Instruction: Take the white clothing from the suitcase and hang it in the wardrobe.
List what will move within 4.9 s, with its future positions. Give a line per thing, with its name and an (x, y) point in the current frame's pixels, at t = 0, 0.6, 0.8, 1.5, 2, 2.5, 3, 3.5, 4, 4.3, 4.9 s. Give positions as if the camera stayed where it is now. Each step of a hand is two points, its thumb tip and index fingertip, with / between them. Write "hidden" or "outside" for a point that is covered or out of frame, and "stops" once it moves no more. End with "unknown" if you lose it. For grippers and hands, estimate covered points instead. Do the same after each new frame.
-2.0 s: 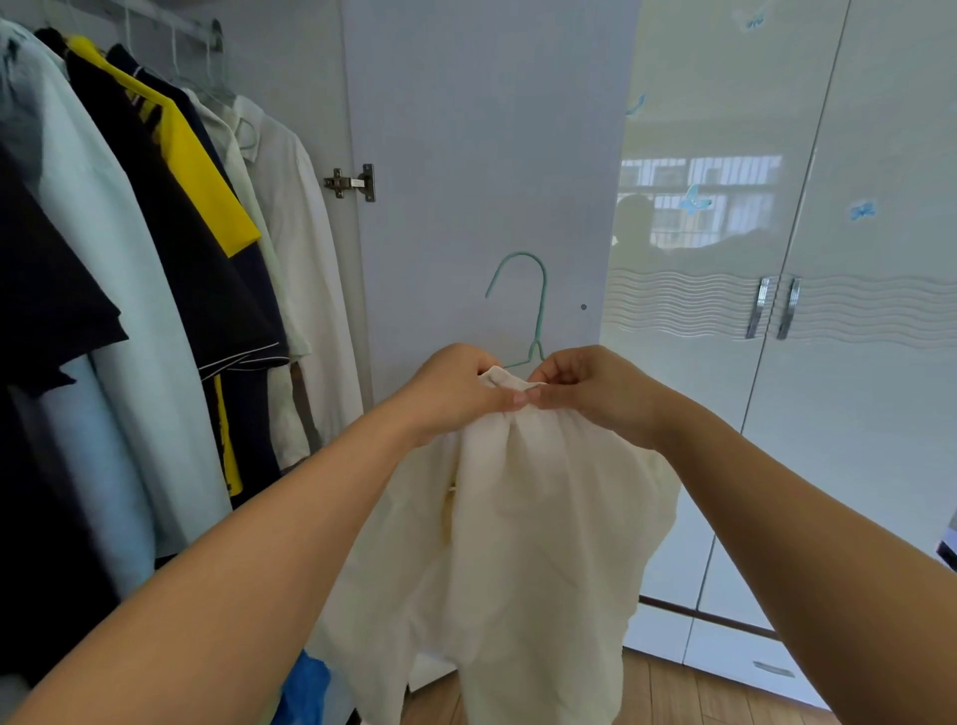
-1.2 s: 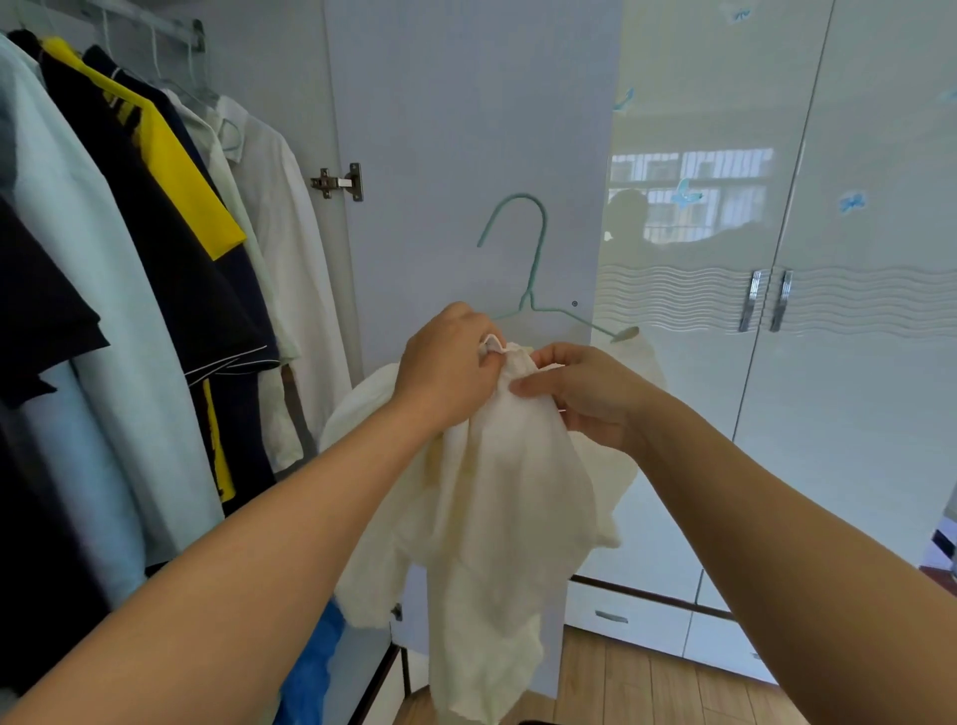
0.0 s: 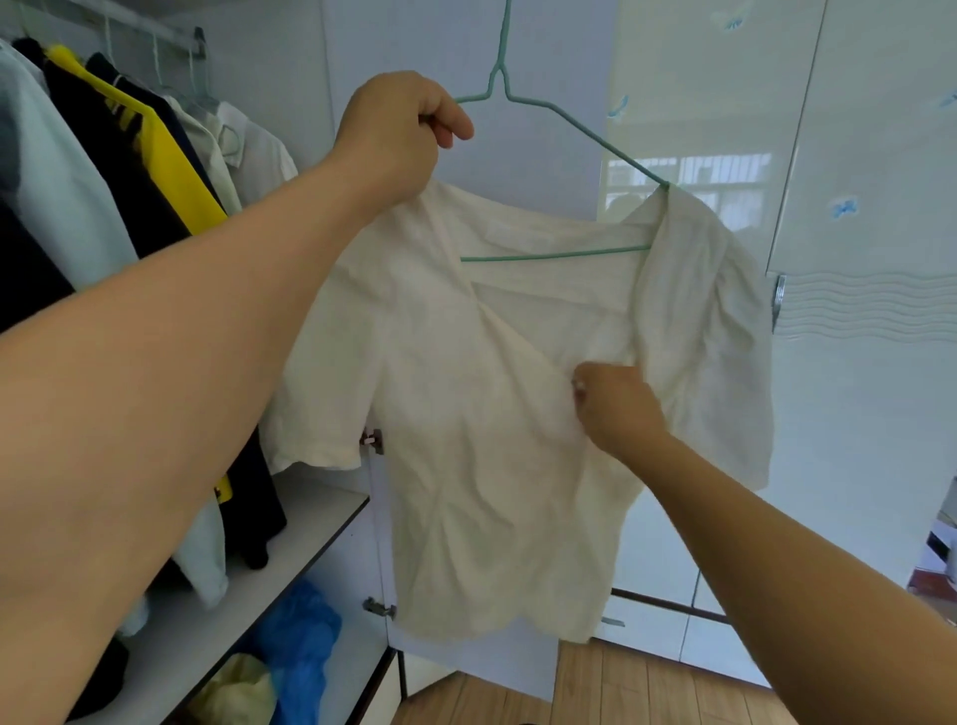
white short-sleeved blouse: (516, 419) (492, 437) (482, 447) (502, 515) (513, 520) (488, 502) (460, 502) (456, 515) (457, 517) (456, 522) (430, 539)
green wire hanger: (505, 157) (472, 181) (450, 197) (519, 345) (515, 340) (491, 329) (461, 337) (483, 349) (489, 348) (492, 354) (497, 366)
left hand: (395, 128)/(459, 126) (427, 169)/(437, 151) (426, 191)/(419, 171) (549, 410)/(504, 408) (504, 395)/(497, 403) (486, 382)/(466, 383) (458, 374)/(444, 369) (468, 376)/(468, 371) (467, 385)/(474, 373) (464, 391)/(476, 379) (473, 390)/(474, 387)
right hand: (583, 393)/(578, 403) (529, 418)/(545, 426) (527, 409)/(540, 422) (537, 357)/(531, 364) (529, 372)/(526, 333) (510, 360)/(539, 345) (486, 383)/(501, 387) (486, 377)/(482, 378) (482, 376)/(482, 375) (478, 385)/(481, 385) (472, 389)/(471, 392)

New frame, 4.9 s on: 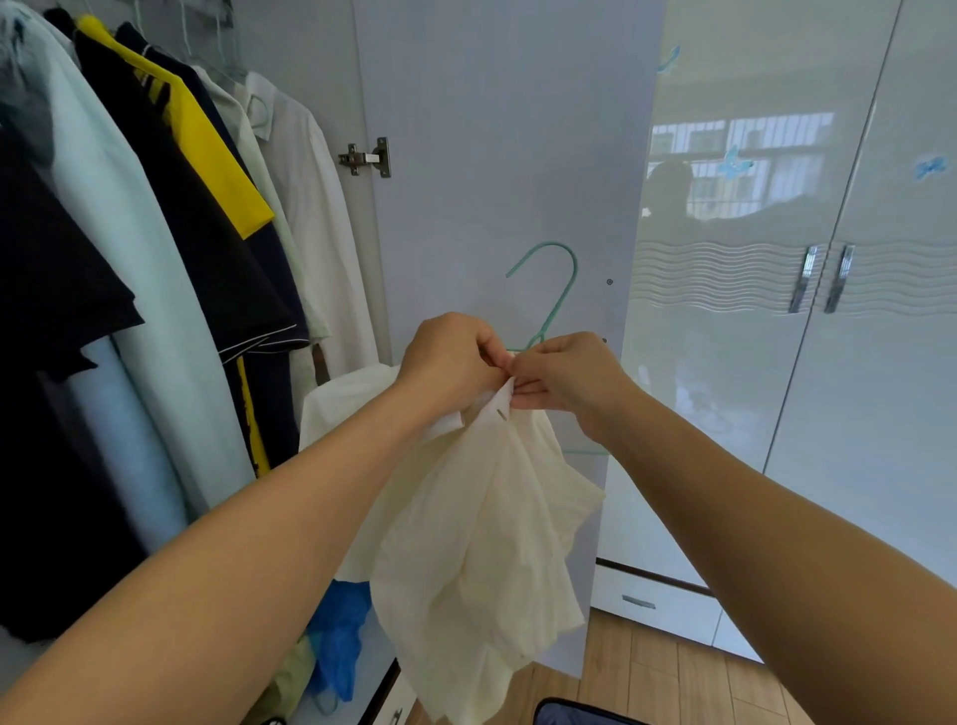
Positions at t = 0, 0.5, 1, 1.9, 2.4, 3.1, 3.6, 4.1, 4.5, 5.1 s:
white short-sleeved blouse: (464, 523) (514, 518) (446, 498) (419, 526) (467, 449) (496, 490) (490, 497) (520, 482) (505, 483) (241, 386)
green wire hanger: (534, 344) (515, 321) (542, 299) (511, 170) (459, 310) (498, 264) (459, 256) (484, 258) (470, 260) outside
left hand: (509, 369)/(509, 366) (500, 347)/(496, 353) (468, 287)/(494, 286) (399, 180)/(418, 158) (374, 254)/(396, 264) (403, 217)/(445, 218) (378, 209)/(412, 217) (366, 215)/(377, 226) (332, 237)/(338, 259) outside
right hand: (507, 368)/(506, 371) (510, 368)/(518, 347) (501, 391)/(518, 370) (485, 485)/(495, 487) (661, 319)/(678, 300) (555, 306)/(564, 247) (590, 239)/(588, 275) (581, 216)/(564, 238) (555, 237)/(541, 255) (268, 103)/(325, 167)

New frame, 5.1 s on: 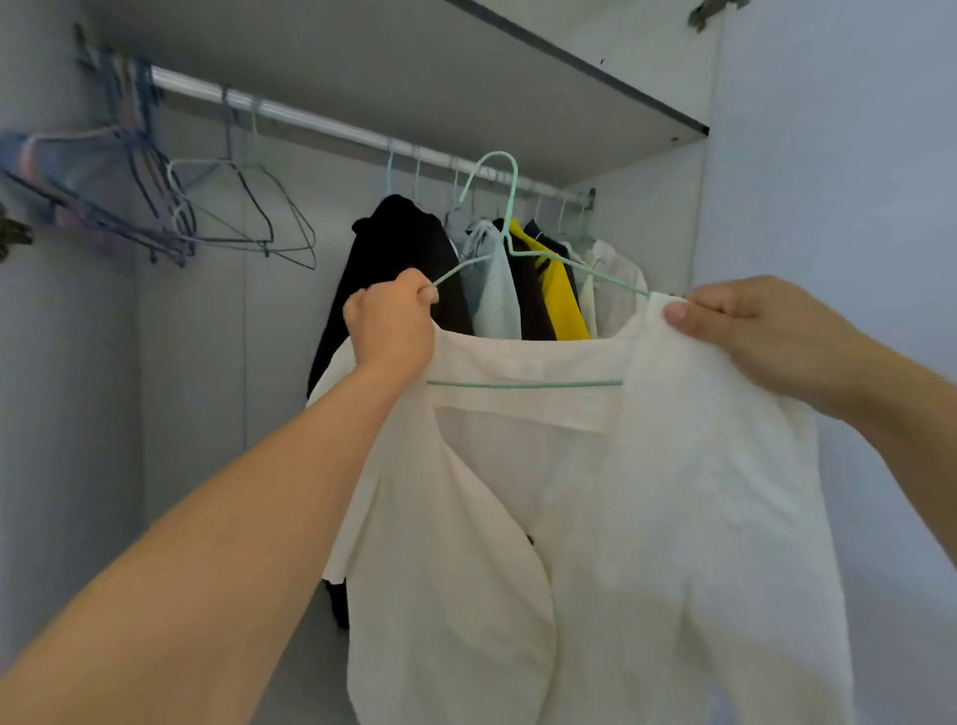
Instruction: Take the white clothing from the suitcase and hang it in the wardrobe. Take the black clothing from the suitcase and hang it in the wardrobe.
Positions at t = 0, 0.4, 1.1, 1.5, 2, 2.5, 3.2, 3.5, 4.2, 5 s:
white short-sleeved blouse: (576, 523) (420, 386) (363, 335) (358, 346) (361, 344) (361, 344) (361, 344) (361, 344) (388, 368) hidden
green wire hanger: (511, 299) (418, 200) (375, 191) (384, 218) (382, 195) (382, 195) (382, 195) (382, 195) (382, 195) hidden
green wire hanger: (262, 214) (262, 214) (262, 214) (262, 214) (282, 178) (276, 183) (296, 166) (302, 248) (382, 489) outside
purple plastic hanger: (224, 202) (224, 202) (224, 202) (224, 202) (260, 219) (230, 200) (226, 202) (224, 202) (263, 229) hidden
left hand: (413, 284)/(429, 293) (381, 245)/(361, 247) (340, 202)/(337, 221) (281, 165)/(288, 146) (303, 192)/(283, 210) (312, 223)/(317, 225) unknown
right hand: (663, 305)/(692, 351) (459, 195)/(467, 228) (388, 187)/(385, 189) (407, 222)/(400, 232) (315, 199)/(331, 215) (321, 216)/(322, 228) (335, 204)/(333, 205) (321, 212)/(316, 198) (398, 406)/(416, 404) outside

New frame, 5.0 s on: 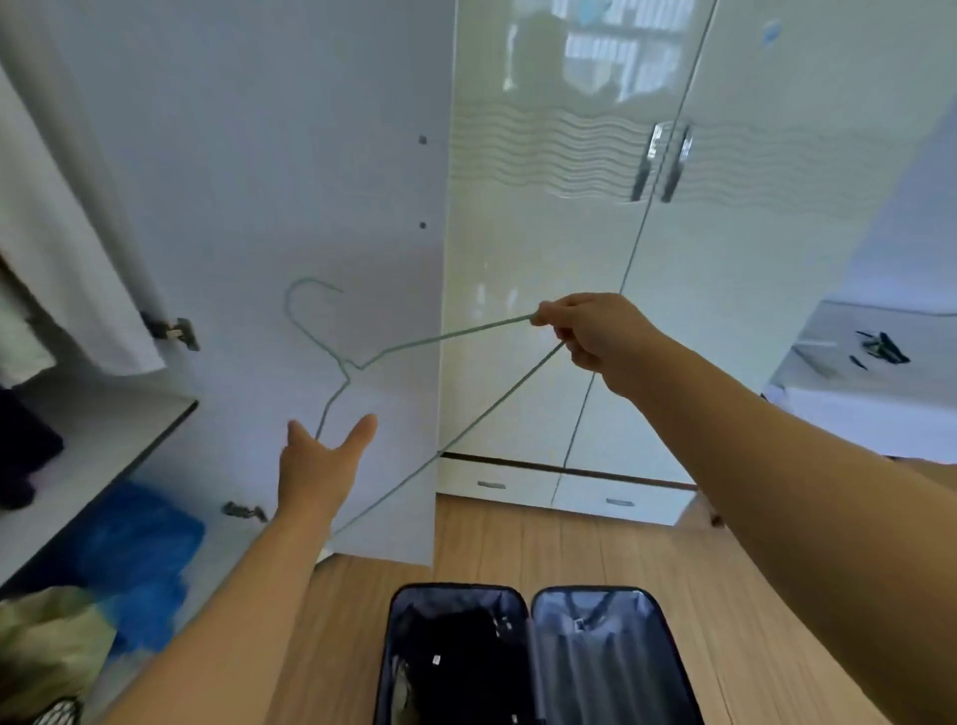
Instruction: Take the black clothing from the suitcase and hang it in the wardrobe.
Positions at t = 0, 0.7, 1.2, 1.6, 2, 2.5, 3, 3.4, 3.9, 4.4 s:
green wire hanger: (416, 401) (481, 579) (460, 656) (457, 669) (421, 648) (419, 657) (437, 656) outside stops
black garment: (467, 670) (467, 670) (467, 670) (467, 670) (467, 670) (460, 677) (479, 631) (509, 633) (499, 643) (522, 643)
left hand: (368, 414)/(301, 418) (439, 565)/(442, 587) (425, 632)/(425, 641) (464, 687)/(430, 631) (430, 658)/(393, 623) (422, 678)/(401, 628) (450, 653)/(442, 643) (486, 636)/(497, 624) (477, 618)/(491, 618) (436, 635)/(446, 615)
right hand: (538, 316)/(534, 327) (568, 553)/(567, 563) (538, 627)/(530, 633) (533, 633)/(526, 633) (483, 658)/(482, 653) (470, 703)/(468, 683) (508, 648)/(507, 639) (499, 647)/(500, 624) (508, 629)/(504, 623) (545, 612)/(539, 610)

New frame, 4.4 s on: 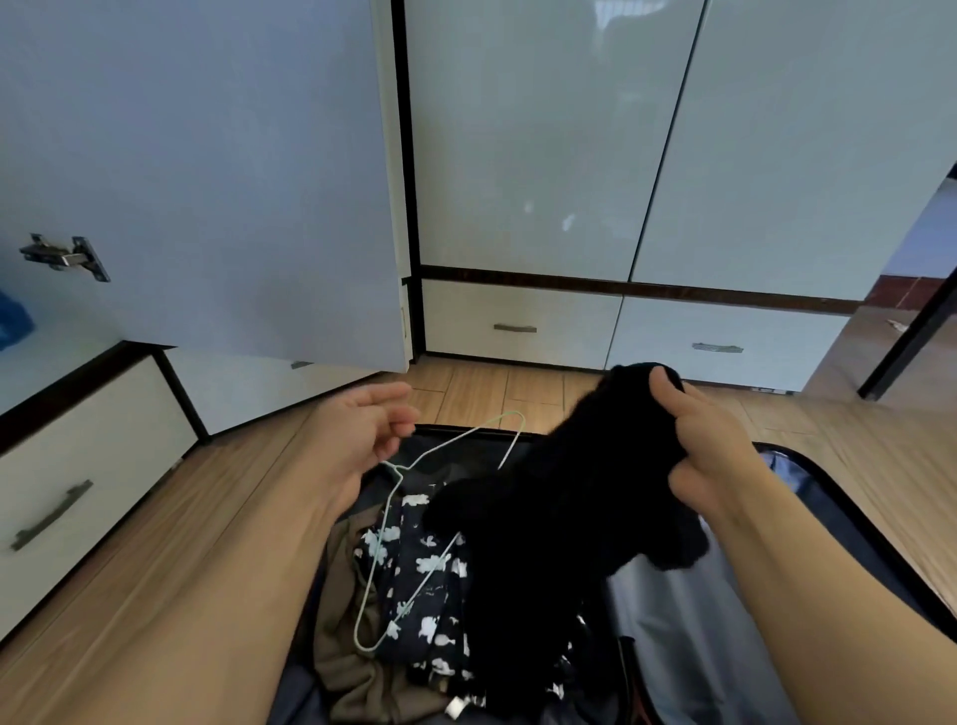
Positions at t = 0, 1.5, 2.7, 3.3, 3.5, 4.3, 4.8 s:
black garment: (576, 508) (514, 566) (498, 517) (514, 498) (527, 468) (502, 494) (471, 507)
left hand: (390, 431)/(413, 395) (507, 448)/(514, 453) (460, 456)/(475, 454) (468, 523)/(464, 501) (458, 484)/(474, 480) (486, 423)/(468, 358) (477, 395)/(487, 395)
right hand: (641, 368)/(624, 371) (499, 483)/(503, 445) (579, 411)/(575, 439) (554, 403)/(542, 412) (595, 386)/(559, 393) (550, 436)/(568, 421) (508, 462)/(509, 460)

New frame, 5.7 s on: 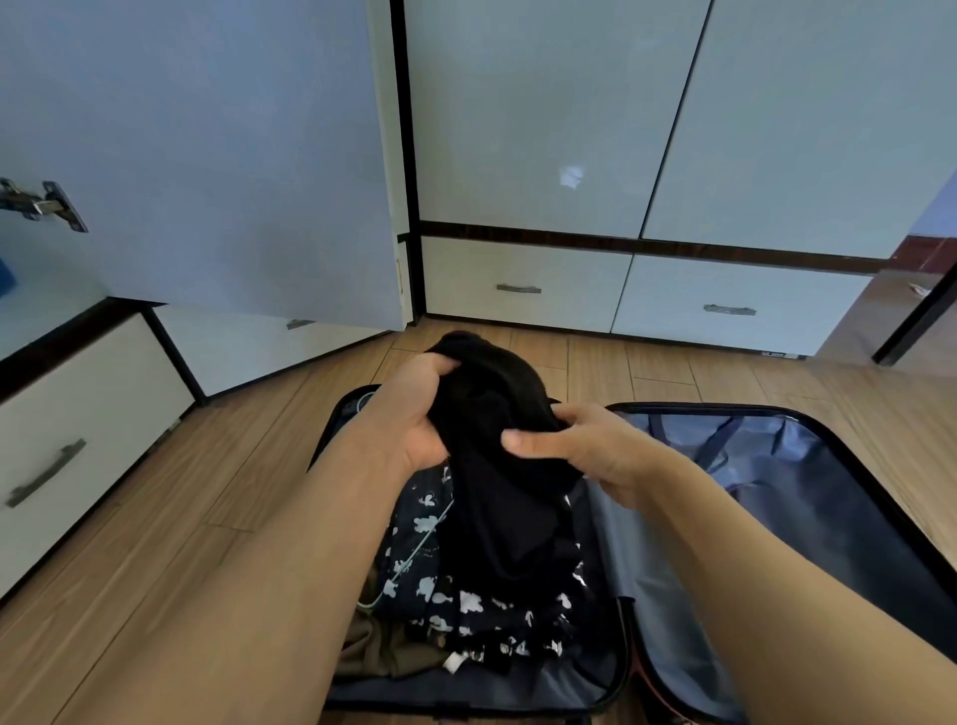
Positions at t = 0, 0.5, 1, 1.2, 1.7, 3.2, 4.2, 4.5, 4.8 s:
black garment: (505, 463) (508, 487) (501, 475) (538, 451) (505, 447) (521, 454) (575, 415) (556, 423) (550, 416)
left hand: (481, 367)/(503, 374) (469, 401)/(490, 408) (510, 389)/(512, 382) (474, 504)/(482, 470) (513, 338)/(530, 331) (482, 396)/(499, 388) (475, 417)/(484, 423) (502, 399)/(486, 405) (507, 392)/(518, 395)
right hand: (498, 441)/(498, 435) (541, 403)/(540, 409) (512, 393)/(504, 391) (656, 300)/(648, 302) (498, 452)/(502, 431) (619, 335)/(600, 333) (683, 247)/(676, 240) (629, 255)/(620, 244) (606, 258)/(591, 257)

